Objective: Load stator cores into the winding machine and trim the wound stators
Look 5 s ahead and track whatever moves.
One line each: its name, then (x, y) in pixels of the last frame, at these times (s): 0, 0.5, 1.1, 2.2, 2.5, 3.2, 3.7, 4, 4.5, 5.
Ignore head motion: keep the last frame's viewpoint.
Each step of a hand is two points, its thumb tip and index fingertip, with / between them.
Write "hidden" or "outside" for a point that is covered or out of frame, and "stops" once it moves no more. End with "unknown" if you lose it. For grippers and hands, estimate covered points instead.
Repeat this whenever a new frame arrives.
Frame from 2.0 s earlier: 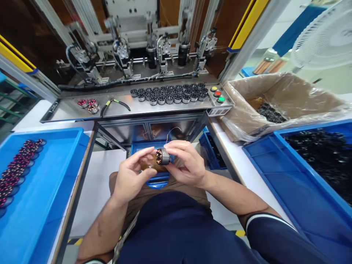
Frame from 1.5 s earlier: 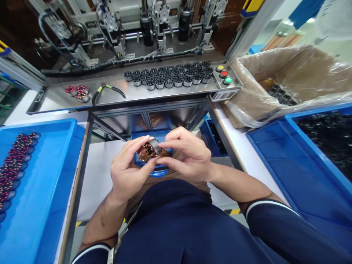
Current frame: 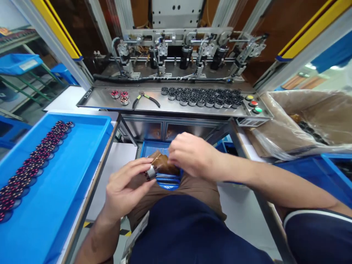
copper-wound stator: (150, 172) (115, 164) (142, 153) (159, 158) (161, 158) (164, 159) (166, 162) (168, 164) (165, 160) (161, 161)
green and black cutting pliers: (143, 98) (143, 98) (184, 168) (180, 179) (182, 180) (182, 178) (183, 178) (184, 177) (191, 172) (191, 182)
left hand: (153, 178)/(152, 165) (114, 166)/(112, 158) (148, 156)/(144, 146) (166, 163)/(160, 147) (168, 164)/(162, 148) (163, 162)/(163, 153) (165, 166)/(167, 157) (168, 168)/(170, 160) (165, 166)/(166, 153) (160, 167)/(155, 153)

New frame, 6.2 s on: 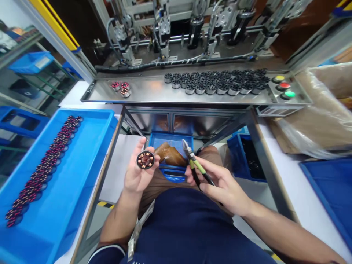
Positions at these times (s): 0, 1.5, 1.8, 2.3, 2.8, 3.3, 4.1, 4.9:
copper-wound stator: (145, 160) (130, 164) (40, 207) (16, 216) hidden hidden hidden hidden
green and black cutting pliers: (196, 165) (157, 104) (144, 88) stops
copper-wound stator: (125, 92) (125, 92) (125, 92) (125, 92) (125, 92) (121, 92) (158, 159) (168, 157)
left hand: (142, 164)/(144, 140) (133, 172)/(125, 150) (53, 198)/(42, 197) (29, 208)/(20, 211) (86, 119)/(82, 114) (128, 94)/(115, 81) (167, 165)/(137, 140) (171, 168)/(154, 134)
right hand: (198, 183)/(187, 155) (158, 119)/(151, 102) (129, 97)/(133, 93) (146, 161)/(141, 153) unknown

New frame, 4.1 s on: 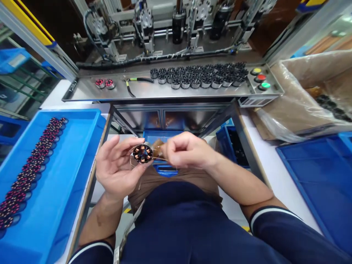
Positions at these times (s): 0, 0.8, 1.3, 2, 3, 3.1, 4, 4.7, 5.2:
copper-wound stator: (143, 154) (153, 151) (152, 155) (156, 155) (154, 158) (154, 159) (152, 159) (152, 159) (157, 161)
left hand: (153, 159)/(118, 135) (157, 162)/(135, 129) (162, 167)/(141, 133) (161, 165)/(151, 140) (162, 160)/(154, 149) (162, 160)/(154, 149) (162, 160)/(154, 146) (161, 161)/(156, 144) (168, 170)/(163, 149)
right hand: (171, 163)/(176, 164) (173, 161)/(170, 162) (167, 172)/(176, 175) (165, 154)/(173, 156) (168, 147)/(170, 152) (165, 154)/(168, 151) (166, 156)/(169, 158) (167, 158)/(168, 162) (170, 172)/(167, 156)

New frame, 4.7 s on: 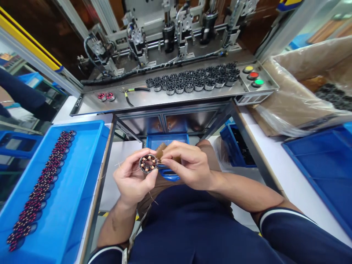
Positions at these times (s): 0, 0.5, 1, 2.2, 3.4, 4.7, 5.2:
copper-wound stator: (148, 164) (151, 165) (156, 165) (159, 155) (159, 154) (159, 160) (163, 164)
left hand: (157, 165)/(149, 150) (161, 173)/(155, 153) (160, 174)/(164, 156) (158, 164)/(154, 150) (161, 165)/(156, 150) (159, 168)/(152, 161) (161, 169)/(165, 159)
right hand: (160, 161)/(161, 165) (162, 175)/(158, 160) (163, 177)/(161, 176) (167, 153)/(167, 158) (168, 152)/(169, 160) (163, 149)/(168, 159) (169, 163)/(169, 165)

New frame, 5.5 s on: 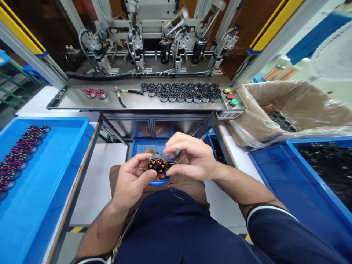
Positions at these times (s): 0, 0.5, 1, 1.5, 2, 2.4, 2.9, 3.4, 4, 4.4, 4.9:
copper-wound stator: (158, 165) (154, 159) (149, 166) (146, 175) (145, 154) (152, 154) (153, 158) (149, 149) (152, 156) (156, 159) (154, 155)
left hand: (157, 171)/(157, 159) (155, 176)/(146, 157) (138, 167)/(158, 163) (120, 157)/(150, 159) (131, 164)/(127, 145) (145, 159)/(155, 156) (146, 155)/(161, 156) (152, 159)/(142, 147) (155, 170)/(145, 158) (159, 166)/(155, 147) (154, 160)/(156, 147)
right hand: (165, 175)/(164, 155) (162, 157)/(160, 162) (157, 161)/(154, 166) (152, 161)/(146, 172) (156, 147)/(158, 153) (163, 148)/(163, 155) (164, 148)/(164, 154) (160, 149)/(163, 158) (167, 149)/(150, 162) (158, 168)/(157, 152) (154, 162)/(160, 161)

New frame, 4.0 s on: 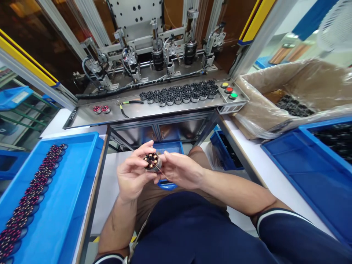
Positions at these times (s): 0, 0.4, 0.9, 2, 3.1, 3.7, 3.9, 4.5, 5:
green and black cutting pliers: (125, 105) (125, 105) (125, 105) (125, 105) (125, 105) (131, 99) (151, 149) (159, 182) (160, 177)
copper-wound stator: (152, 161) (158, 163) (155, 159) (152, 168) (109, 175) (107, 174) (116, 171) (133, 166) (131, 168)
left hand: (157, 173)/(147, 163) (162, 170)/(156, 152) (158, 165)/(156, 152) (158, 175)/(151, 160) (115, 178)/(103, 167) (114, 178)/(103, 166) (121, 175)/(112, 163) (137, 171)/(131, 158) (134, 171)/(128, 160)
right hand: (164, 153)/(152, 167) (160, 171)/(156, 156) (155, 166)/(161, 164) (169, 163)/(168, 168) (122, 118)/(124, 102) (133, 99)/(130, 107) (159, 164)/(151, 150) (159, 194)/(146, 171) (163, 184)/(148, 167)

